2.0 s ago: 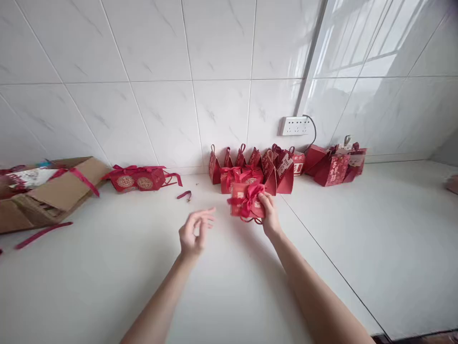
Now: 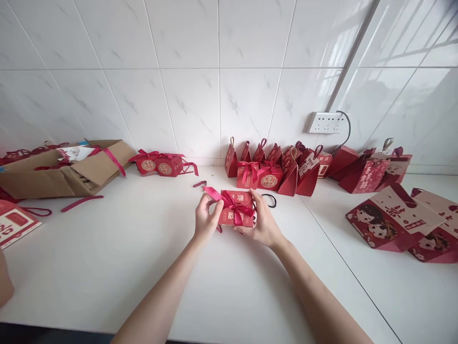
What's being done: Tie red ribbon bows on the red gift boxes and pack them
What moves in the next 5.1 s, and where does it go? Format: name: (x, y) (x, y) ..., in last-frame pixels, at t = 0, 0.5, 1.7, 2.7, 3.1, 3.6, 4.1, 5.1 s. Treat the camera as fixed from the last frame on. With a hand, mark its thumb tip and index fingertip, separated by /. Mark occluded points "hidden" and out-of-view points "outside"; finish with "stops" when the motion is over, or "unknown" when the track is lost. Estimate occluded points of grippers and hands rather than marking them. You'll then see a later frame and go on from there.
red gift box with ribbon bow and cord handle: (236, 208) (242, 200) (234, 208) (240, 203) stops
left hand: (222, 200)/(219, 201) (236, 219)/(233, 226) (223, 200)/(221, 194) (227, 201)/(229, 206) (227, 202)/(228, 211) (227, 201)/(228, 209) (228, 205)/(225, 215) (231, 209)/(227, 217)
right hand: (234, 226)/(250, 189) (240, 212)/(259, 186) (234, 229)/(245, 189) (253, 200)/(257, 210) (256, 196)/(259, 208) (257, 195)/(260, 207) (254, 198)/(258, 204) unknown

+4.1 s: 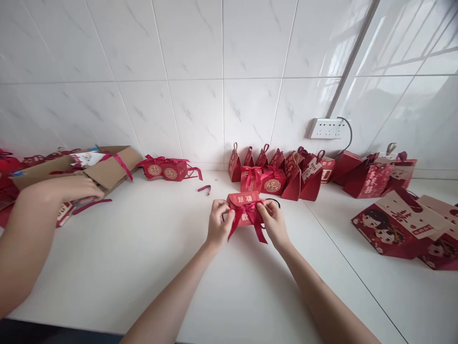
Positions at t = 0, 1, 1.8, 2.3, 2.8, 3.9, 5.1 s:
left hand: (233, 209)/(230, 218) (236, 213)/(232, 221) (229, 210)/(222, 219) (244, 214)/(230, 194) (244, 218)/(229, 197) (245, 214)/(231, 195) (235, 203)/(233, 218)

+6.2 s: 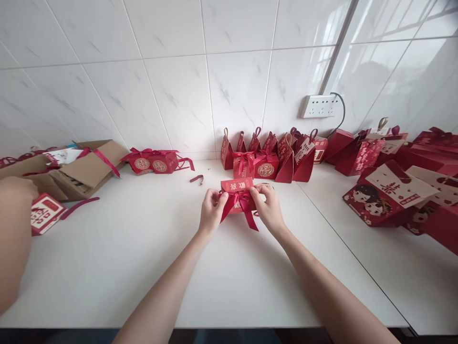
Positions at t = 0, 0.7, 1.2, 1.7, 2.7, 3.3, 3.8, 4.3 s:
red gift box with ribbon bow and cord handle: (238, 196) (239, 195) (237, 196) (239, 194) (237, 191) (236, 191) (242, 187) (243, 187)
left hand: (226, 191)/(220, 198) (224, 193)/(223, 201) (224, 195)/(224, 201) (225, 194)/(222, 196) (241, 205)/(243, 207) (219, 192)/(217, 194) (208, 189)/(207, 195) (198, 189)/(202, 190)
right hand: (252, 185)/(251, 196) (253, 185)/(254, 197) (253, 184)/(254, 197) (234, 212)/(251, 173) (233, 209)/(255, 171) (233, 208)/(256, 173) (262, 182)/(245, 185) (248, 194)/(253, 175)

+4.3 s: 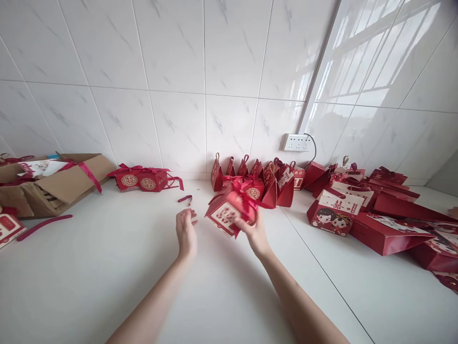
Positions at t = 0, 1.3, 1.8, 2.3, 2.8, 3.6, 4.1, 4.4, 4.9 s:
red gift box with ribbon bow and cord handle: (231, 210) (226, 219) (220, 223) (203, 208) (162, 208) (137, 212) (144, 211) stops
left hand: (187, 210)/(190, 212) (224, 236)/(226, 242) (223, 225)/(210, 203) (210, 216)/(188, 199) (175, 212)/(146, 206) (155, 215)/(122, 212) (163, 218)/(123, 208) (180, 214)/(159, 195) (198, 219)/(204, 209)
right hand: (236, 218)/(241, 199) (226, 221)/(233, 203) (223, 236)/(228, 206) (224, 233)/(235, 202) (229, 236)/(226, 230) (230, 237)/(226, 232) (228, 237)/(225, 232) (236, 223)/(234, 218) (308, 213)/(337, 212)

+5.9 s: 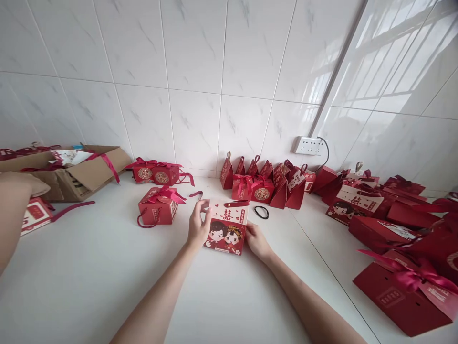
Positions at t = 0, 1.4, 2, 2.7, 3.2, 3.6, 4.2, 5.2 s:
red and cream cartoon couple gift box with strap: (227, 227) (252, 236) (250, 245) (252, 246) (251, 246) stops
left hand: (210, 209)/(210, 206) (243, 241)/(253, 231) (240, 225)/(242, 226) (241, 226)/(247, 223) (242, 225)/(248, 221) stops
right hand: (236, 224)/(230, 227) (250, 234)/(243, 224) (251, 227)/(255, 227) (251, 225)/(256, 230) (251, 225)/(255, 228) (251, 225)/(256, 231) (251, 225)/(259, 236) (252, 225)/(261, 238)

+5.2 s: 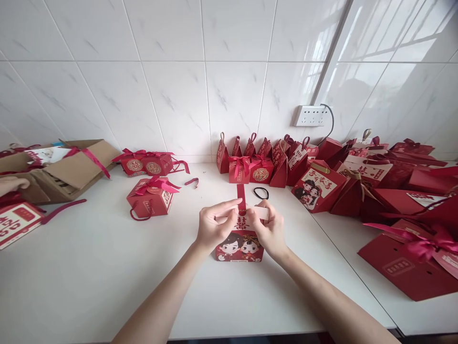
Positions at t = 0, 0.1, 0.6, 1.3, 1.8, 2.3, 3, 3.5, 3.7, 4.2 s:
red and cream cartoon couple gift box with strap: (240, 236) (240, 235) (240, 237) (240, 237) (240, 237) (240, 237) (240, 236) (239, 237) (240, 236) (251, 225)
left hand: (240, 211)/(243, 201) (241, 212)/(244, 202) (240, 213)/(244, 202) (238, 212)/(243, 204) (238, 212)/(242, 203) (241, 212)/(243, 204) (239, 212)/(243, 204) (234, 215)/(241, 198) (233, 214)/(227, 185) (243, 226)/(245, 210)
right hand: (249, 209)/(259, 221) (249, 209)/(259, 221) (247, 209)/(258, 221) (247, 209)/(257, 221) (247, 209)/(257, 221) (247, 209)/(257, 220) (247, 210)/(258, 221) (255, 212)/(259, 221) (255, 212)/(258, 221) (268, 201)/(268, 210)

